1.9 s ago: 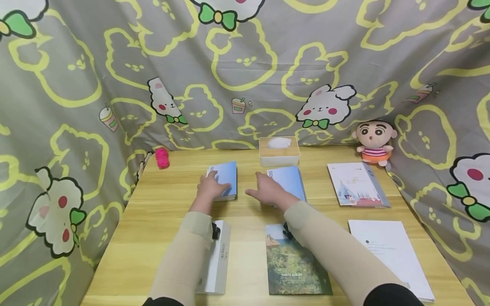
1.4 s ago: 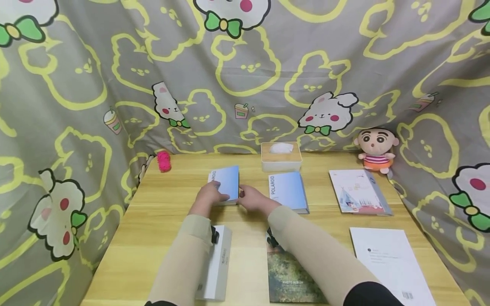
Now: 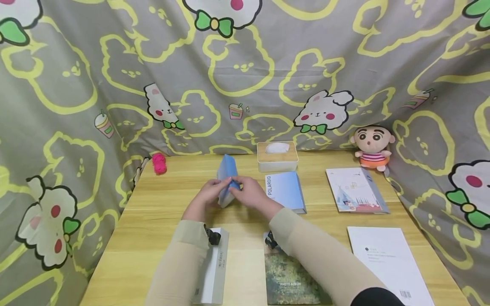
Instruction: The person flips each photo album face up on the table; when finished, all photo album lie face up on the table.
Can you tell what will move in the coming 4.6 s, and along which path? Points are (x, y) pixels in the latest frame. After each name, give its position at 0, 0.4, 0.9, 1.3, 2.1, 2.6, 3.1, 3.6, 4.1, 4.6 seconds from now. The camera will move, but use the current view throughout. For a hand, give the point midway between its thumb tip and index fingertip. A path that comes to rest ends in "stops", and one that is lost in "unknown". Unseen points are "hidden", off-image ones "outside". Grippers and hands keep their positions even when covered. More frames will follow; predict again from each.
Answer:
blue Polaroid photo album: (227, 179) (226, 181) (226, 180) (222, 180) (219, 179) (220, 183) (218, 189) stops
left hand: (226, 182) (224, 185) (221, 177) (220, 176) (217, 181) (207, 184) (204, 197) (210, 179) (254, 177) (273, 198)
right hand: (230, 183) (232, 184) (228, 186) (229, 186) (226, 196) (227, 198) (229, 203) (263, 183) (306, 181) (305, 195)

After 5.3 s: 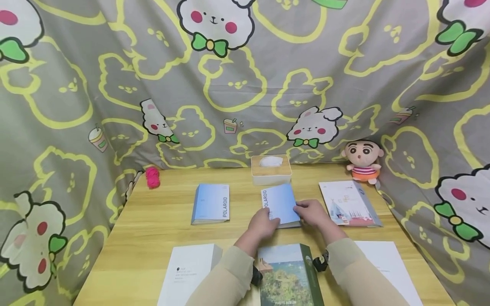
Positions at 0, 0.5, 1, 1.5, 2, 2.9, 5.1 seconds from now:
left hand: (274, 215) (282, 209) (285, 205) (284, 196) (281, 196) (266, 207) (353, 228)
right hand: (297, 208) (297, 197) (294, 200) (294, 208) (287, 206) (286, 217) (370, 209)

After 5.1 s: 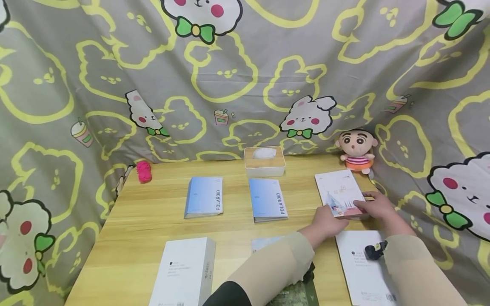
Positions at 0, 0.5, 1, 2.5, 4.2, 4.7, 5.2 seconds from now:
white photo album with castle illustration: (342, 195) (343, 190) (340, 186) (331, 184) (324, 194) stops
right hand: (364, 200) (363, 189) (360, 186) (348, 193) (348, 208) (332, 204) (253, 216)

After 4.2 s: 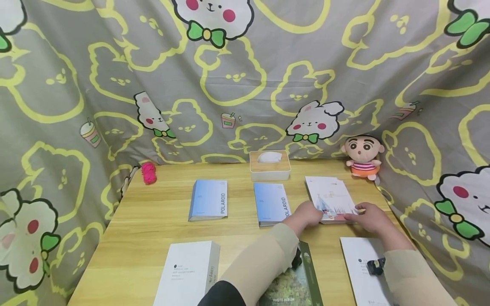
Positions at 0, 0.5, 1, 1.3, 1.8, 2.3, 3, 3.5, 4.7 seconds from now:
white photo album with Chinese lettering: (188, 277) (188, 277) (188, 277) (188, 277) (190, 282) (199, 275) (201, 273) (213, 263) (207, 268)
right hand: (354, 213) (339, 210) (259, 220) (223, 249) (209, 263) (218, 259) (218, 255) (224, 247) (216, 273)

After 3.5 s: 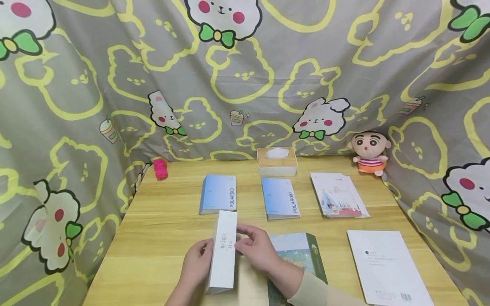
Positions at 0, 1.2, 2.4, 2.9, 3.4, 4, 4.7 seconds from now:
white photo album with Chinese lettering: (224, 252) (219, 257) (205, 265) stops
left hand: (211, 242) (221, 251) (191, 257) (190, 251) (253, 245) (281, 261) (293, 266)
right hand: (234, 237) (227, 262) (226, 271) (233, 270) (298, 237) (318, 247) (318, 248)

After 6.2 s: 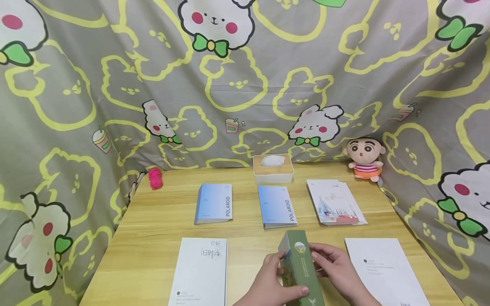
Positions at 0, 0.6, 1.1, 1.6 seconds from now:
green landscape photo album: (300, 272) (302, 272) (300, 272) (290, 275)
left hand: (298, 271) (295, 270) (297, 278) (275, 282)
right hand: (311, 250) (304, 262) (306, 259) (302, 265)

